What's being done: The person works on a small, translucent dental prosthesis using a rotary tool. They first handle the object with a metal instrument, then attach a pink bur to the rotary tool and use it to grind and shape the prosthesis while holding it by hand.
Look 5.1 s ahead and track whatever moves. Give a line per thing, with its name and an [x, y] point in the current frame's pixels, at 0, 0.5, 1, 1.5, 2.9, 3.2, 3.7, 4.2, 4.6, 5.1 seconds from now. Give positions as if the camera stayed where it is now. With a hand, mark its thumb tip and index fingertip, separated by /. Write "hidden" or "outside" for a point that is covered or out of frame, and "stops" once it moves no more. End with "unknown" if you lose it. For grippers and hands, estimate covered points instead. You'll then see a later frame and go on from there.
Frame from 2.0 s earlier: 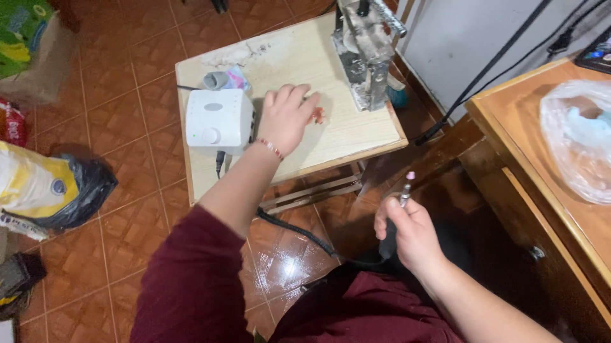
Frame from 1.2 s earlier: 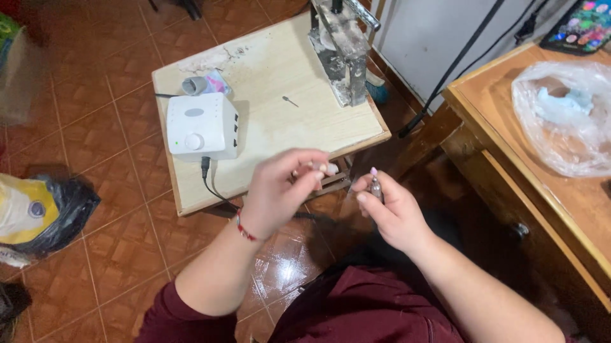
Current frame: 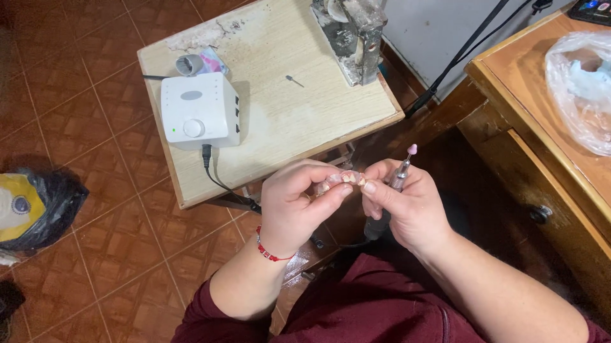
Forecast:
pink dental prosthesis: [342, 180] [337, 175] [332, 185] [334, 185] [334, 183] [335, 185] [336, 186] [340, 191] stops
rotary handpiece with pink bur: [391, 191] [390, 186] [362, 188] [362, 189] [362, 186] [363, 187] [364, 192] [367, 200] [369, 204] [370, 204]
left hand: [349, 186]/[343, 174] [337, 183]/[335, 158] [335, 189]/[336, 163] [339, 187]/[342, 164] [340, 185]/[343, 164] [343, 186]/[345, 166] [343, 189]/[348, 168] [346, 193]/[355, 174] [349, 196]/[359, 178] [349, 197]/[360, 179]
right hand: [368, 183]/[365, 183] [369, 183]/[365, 179] [352, 190]/[357, 199] [353, 192]/[353, 198] [354, 188]/[348, 194] [356, 189]/[352, 198] [352, 193]/[359, 199] [351, 202]/[356, 202] [355, 209]/[356, 204] [355, 211]/[361, 205]

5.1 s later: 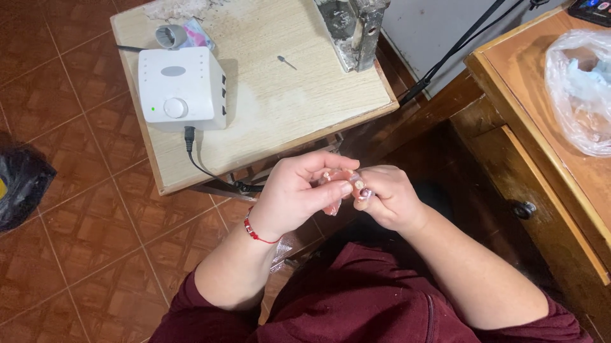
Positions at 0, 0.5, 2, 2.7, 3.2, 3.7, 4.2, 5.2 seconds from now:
pink dental prosthesis: [338, 182] [341, 183] [344, 185] [344, 189] [341, 189] [358, 182] [339, 191] [352, 197]
rotary handpiece with pink bur: [366, 193] [366, 195] [369, 192] [386, 182] [398, 161] [395, 176] [374, 177] [377, 183]
left hand: [346, 186]/[357, 167] [347, 189]/[356, 168] [349, 191]/[358, 171] [345, 184]/[343, 169] [345, 181]/[341, 172] [351, 183]/[349, 178] [339, 178]/[343, 165] [352, 183]/[355, 175]
right hand: [351, 200]/[355, 195] [351, 199]/[353, 192] [357, 197]/[349, 199] [360, 189]/[359, 173] [372, 160]/[371, 156] [370, 166]/[373, 170] [357, 182]/[362, 182] [359, 191]/[367, 185]

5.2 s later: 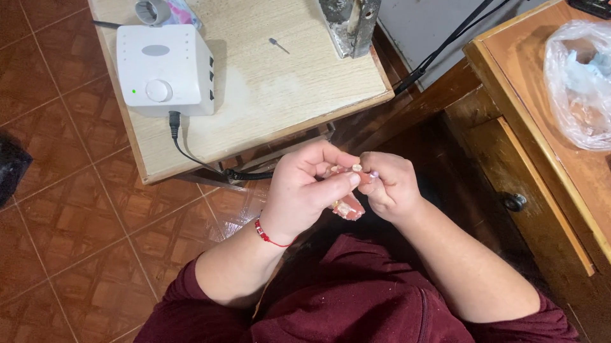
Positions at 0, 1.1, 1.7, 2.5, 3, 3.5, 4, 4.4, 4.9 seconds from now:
pink dental prosthesis: [349, 191] [358, 188] [361, 188] [366, 191] [367, 189] [366, 188] [366, 188] [368, 194] [366, 197]
left hand: [350, 177]/[353, 168] [355, 171]/[358, 161] [359, 170]/[367, 166] [357, 164]/[358, 166] [359, 162]/[357, 167] [357, 161]/[359, 167] [355, 160]/[356, 165] [362, 166]/[356, 166] [364, 171]/[358, 171]
right hand: [356, 185]/[364, 179] [361, 181]/[370, 171] [367, 175]/[371, 171] [360, 174]/[370, 175] [360, 177]/[367, 178] [352, 185]/[365, 178] [351, 187]/[369, 177] [357, 185]/[370, 174] [353, 189]/[372, 176]

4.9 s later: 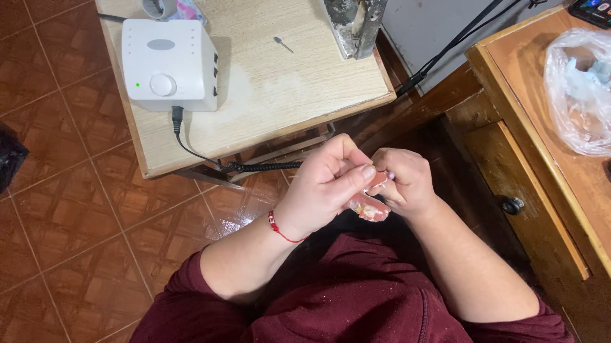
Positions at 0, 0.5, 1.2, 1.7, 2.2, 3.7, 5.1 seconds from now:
rotary handpiece with pink bur: [390, 175] [386, 180] [393, 183] [390, 186] [390, 187] [380, 183] [381, 187]
left hand: [370, 168]/[364, 169] [368, 163]/[366, 161] [376, 176]/[378, 164] [377, 176]/[377, 165] [375, 173]/[376, 162] stops
right hand: [358, 187]/[376, 174] [361, 183]/[373, 180] [360, 186]/[364, 175] [358, 184]/[363, 179] [356, 185]/[361, 186] [351, 185]/[359, 181] [351, 183]/[358, 182]

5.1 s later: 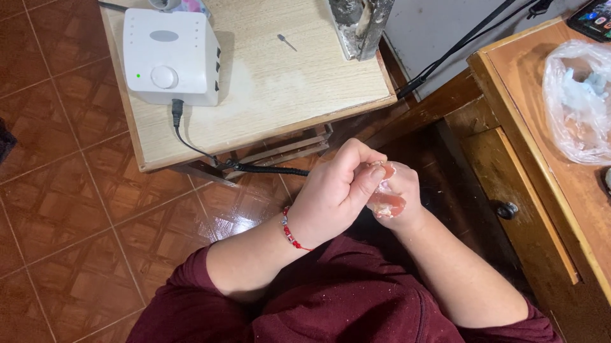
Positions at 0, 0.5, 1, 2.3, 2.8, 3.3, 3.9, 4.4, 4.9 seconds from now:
pink dental prosthesis: [385, 191] [378, 187] [378, 188] [378, 196] [376, 196] [376, 197] [372, 197] [370, 198] [377, 191]
rotary handpiece with pink bur: [384, 188] [384, 173] [390, 170] [379, 187] [377, 188] [376, 191] [375, 188] [371, 191] [380, 182]
left hand: [382, 170]/[378, 160] [374, 165]/[369, 154] [369, 164]/[366, 154] [378, 173]/[385, 162] [380, 175]/[385, 159] [383, 176]/[387, 165] [379, 174]/[382, 167] [377, 174]/[382, 167] [374, 166]/[376, 160]
right hand: [353, 183]/[361, 182] [364, 173]/[387, 175] [362, 174]/[386, 169] [382, 181]/[363, 194] [377, 183]/[365, 202] [375, 190]/[366, 203] [372, 186]/[364, 197] [369, 190]/[364, 204] [359, 186]/[370, 179]

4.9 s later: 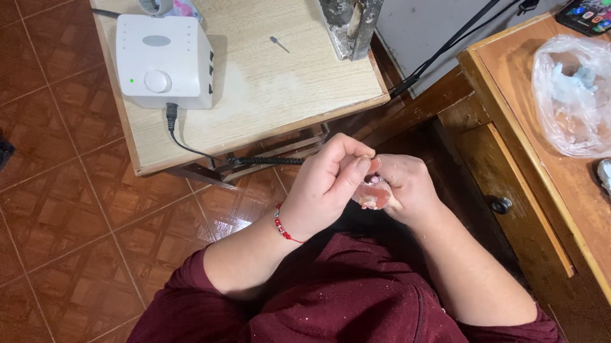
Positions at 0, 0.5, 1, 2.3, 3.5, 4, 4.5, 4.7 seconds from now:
pink dental prosthesis: [371, 188] [372, 186] [371, 185] [340, 150] [356, 181] stops
rotary handpiece with pink bur: [374, 179] [377, 172] [370, 175] [374, 151] [366, 176] stops
left hand: [367, 163]/[370, 158] [363, 161]/[364, 156] [364, 161]/[365, 156] [330, 140]/[338, 128] [355, 164]/[370, 150] [358, 162]/[372, 148] stops
right hand: [354, 184]/[364, 176] [359, 173]/[376, 176] [352, 180]/[361, 178] [358, 156]/[362, 156] [364, 184]/[356, 199] [364, 186]/[355, 201] [364, 186]/[360, 203] [367, 184]/[361, 201]

